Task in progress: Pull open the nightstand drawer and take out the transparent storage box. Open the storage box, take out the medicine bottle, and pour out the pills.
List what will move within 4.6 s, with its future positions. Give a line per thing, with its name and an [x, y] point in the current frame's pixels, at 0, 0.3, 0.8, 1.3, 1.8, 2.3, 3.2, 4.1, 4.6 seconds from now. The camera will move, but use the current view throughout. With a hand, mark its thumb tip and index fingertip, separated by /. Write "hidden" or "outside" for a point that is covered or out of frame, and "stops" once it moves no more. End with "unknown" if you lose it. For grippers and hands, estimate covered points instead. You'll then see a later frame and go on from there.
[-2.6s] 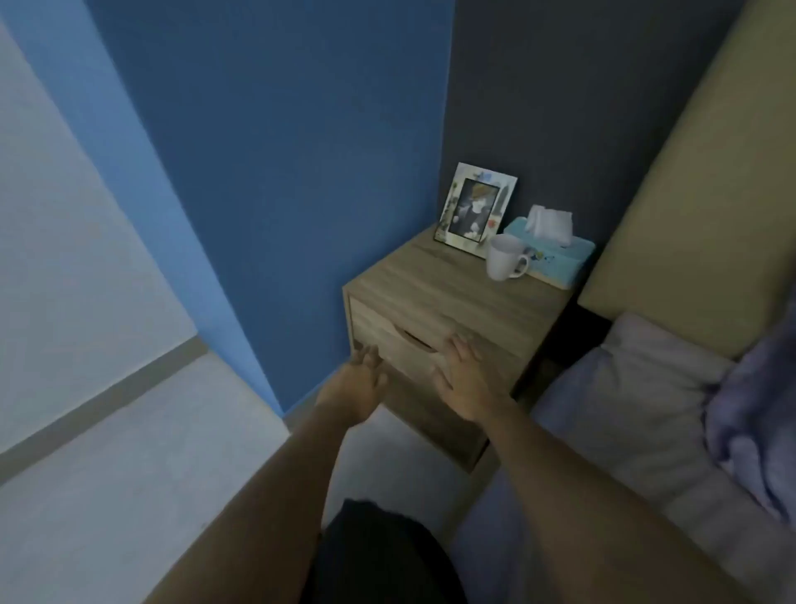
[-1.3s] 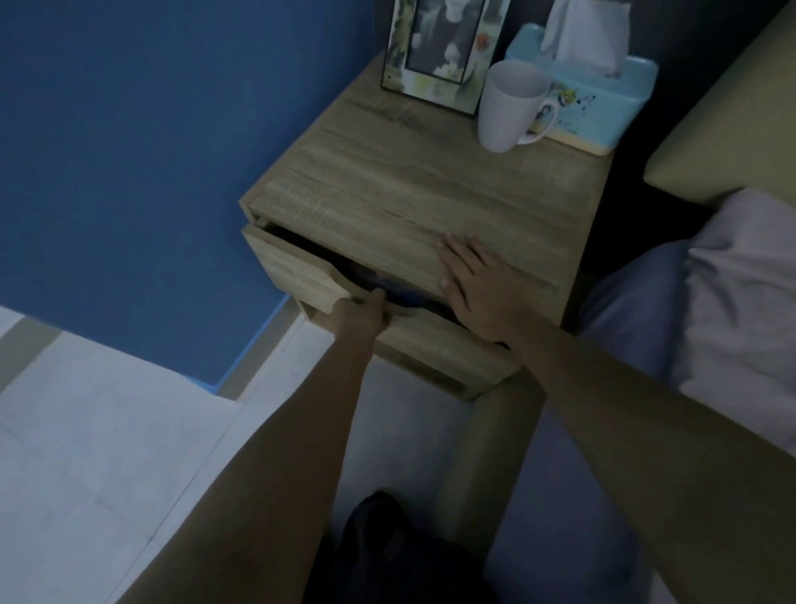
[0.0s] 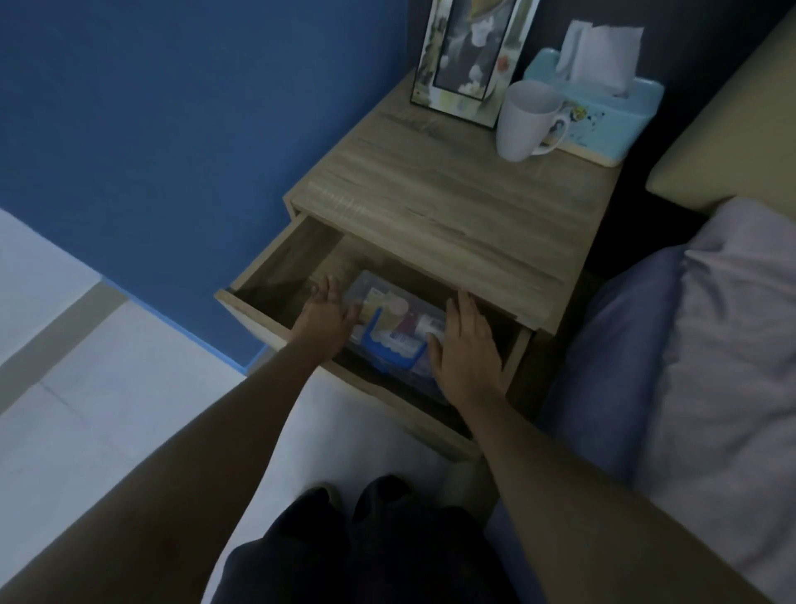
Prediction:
transparent storage box with blue handle: [396, 331] [400, 333] [395, 329] [377, 286] [418, 150] [407, 157] [404, 151] [406, 156] [411, 142]
left hand: [359, 302]/[334, 275] [362, 311]/[348, 300] [356, 308]/[345, 309] [321, 238]/[293, 230] [362, 118]/[327, 123] [359, 132]/[323, 151] [398, 185]/[404, 203] unknown
right hand: [430, 332]/[452, 297] [418, 344]/[470, 318] [415, 342]/[474, 318] [408, 277]/[485, 248] [455, 141]/[518, 112] [441, 138]/[477, 113] [437, 134]/[471, 108] [448, 118]/[463, 118] [476, 13]/[481, 36]

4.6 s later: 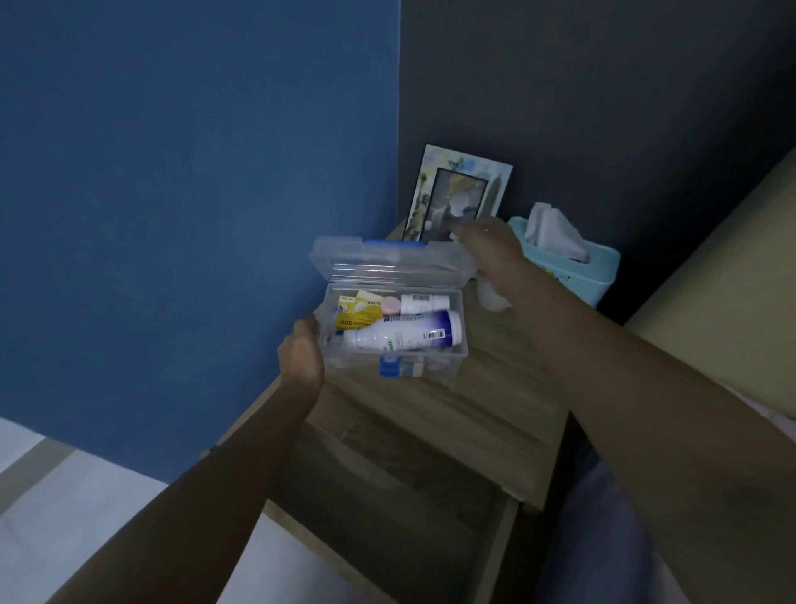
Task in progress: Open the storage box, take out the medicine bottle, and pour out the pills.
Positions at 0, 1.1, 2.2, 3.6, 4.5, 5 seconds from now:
small round pink cap: [391, 305] [391, 305] [382, 290] [434, 332] [441, 336] [439, 339]
left hand: [309, 321]/[324, 324] [343, 331]/[324, 309] [338, 332]/[325, 311] [440, 340]/[434, 338] [443, 337]/[431, 345] [446, 330]/[418, 347]
right hand: [448, 224]/[455, 235] [428, 245]/[441, 203] [383, 302]/[379, 285] [431, 350]/[434, 317] [436, 354]/[442, 325] [437, 353]/[444, 319]

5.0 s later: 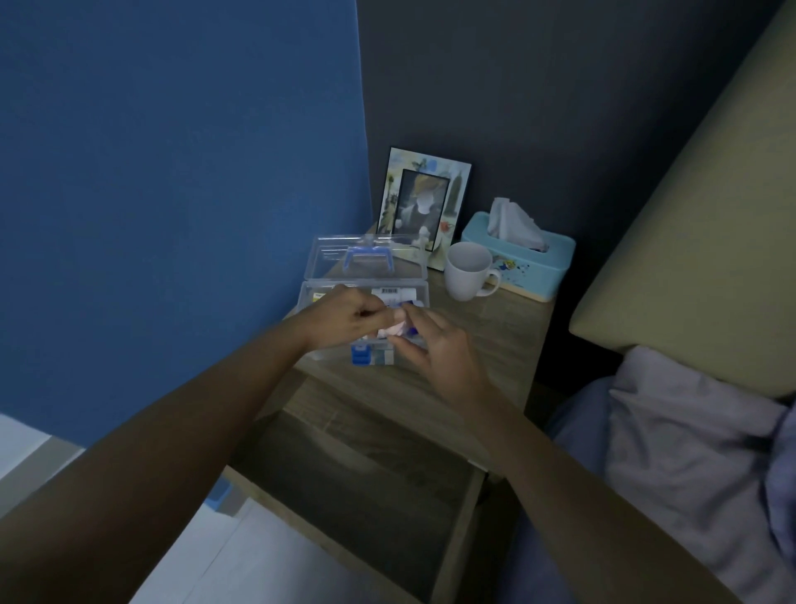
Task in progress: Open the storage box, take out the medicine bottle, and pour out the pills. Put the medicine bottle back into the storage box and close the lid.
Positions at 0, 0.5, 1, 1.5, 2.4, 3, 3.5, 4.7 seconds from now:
small round pink cap: [397, 324] [394, 333] [405, 333] [413, 330] [438, 395] [439, 387] stops
left hand: [402, 314]/[381, 333] [404, 322]/[384, 336] [414, 322]/[399, 336] [426, 324]/[418, 322] [446, 403]/[442, 391] [442, 392]/[435, 373] [429, 394]/[425, 376] [419, 400]/[407, 382]
right hand: [395, 336]/[402, 306] [393, 348]/[401, 321] [407, 349]/[415, 320] [415, 344]/[422, 318] [466, 399]/[476, 380] [465, 398]/[473, 374] [481, 396]/[492, 378] [490, 261]/[475, 275]

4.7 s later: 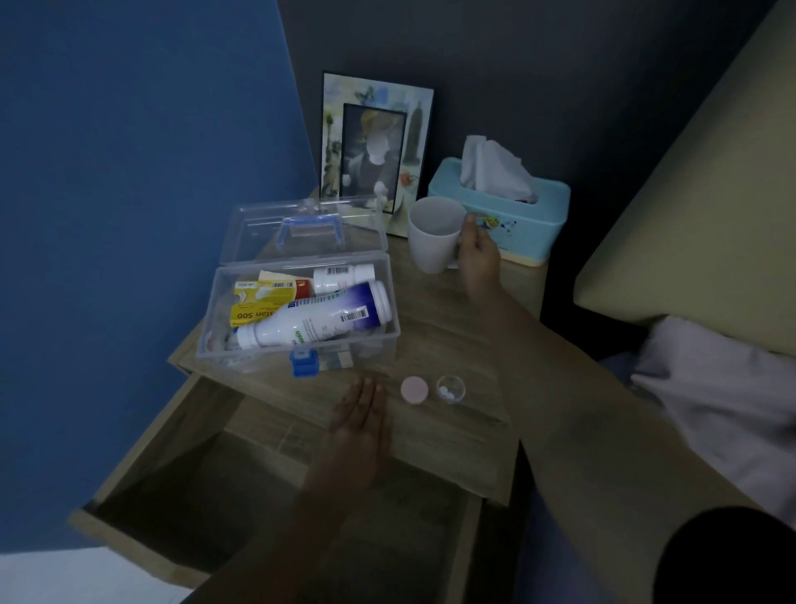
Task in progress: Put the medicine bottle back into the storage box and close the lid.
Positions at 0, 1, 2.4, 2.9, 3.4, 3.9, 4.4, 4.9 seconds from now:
white mug: [435, 234] [455, 318] [439, 321] stops
left hand: [389, 414]/[374, 387] [388, 419]/[369, 412] [206, 275]/[222, 284] [145, 272]/[226, 283] [221, 298]/[240, 299] [220, 301]/[239, 300] [220, 299]/[239, 298] [163, 322]/[175, 320]
right hand: [468, 219]/[449, 239] [494, 304]/[474, 317] [358, 193]/[377, 218] [373, 133]/[371, 213] [351, 305]/[349, 262] [306, 396]/[308, 286] [302, 360]/[311, 286] [300, 348]/[305, 284]

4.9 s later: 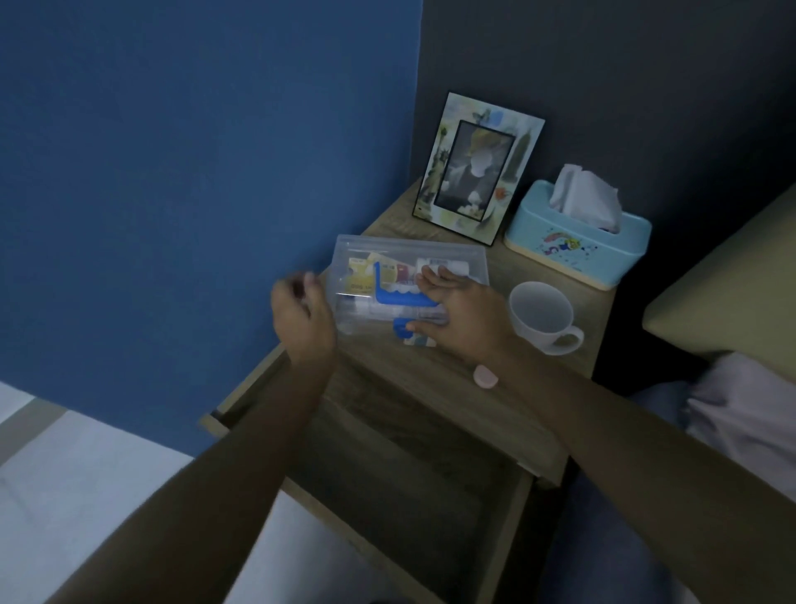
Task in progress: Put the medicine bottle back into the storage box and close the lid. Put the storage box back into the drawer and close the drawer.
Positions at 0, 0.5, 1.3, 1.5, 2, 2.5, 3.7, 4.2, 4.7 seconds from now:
wooden nightstand drawer: [379, 471] [379, 471] [379, 471] [379, 471] [379, 471] [379, 471] [379, 471] [379, 471] [361, 483]
transparent storage box with blue handle: [408, 289] [405, 288] [406, 290] [408, 288] [409, 289] [373, 292] [389, 454] [385, 453] [367, 461]
left hand: [311, 278]/[314, 279] [399, 336]/[410, 343] [394, 337]/[398, 349] [328, 342]/[332, 346] [352, 261]/[331, 288] [301, 252]/[288, 301] [342, 416]/[328, 422] [341, 414]/[339, 412] [247, 441]/[236, 439]
right hand: [408, 320]/[417, 269] [409, 321]/[418, 271] [409, 318]/[416, 271] [408, 306]/[419, 268] [428, 252]/[476, 245] [412, 249]/[470, 231] [418, 473]/[456, 454] [412, 477]/[452, 459] [378, 426]/[412, 392]

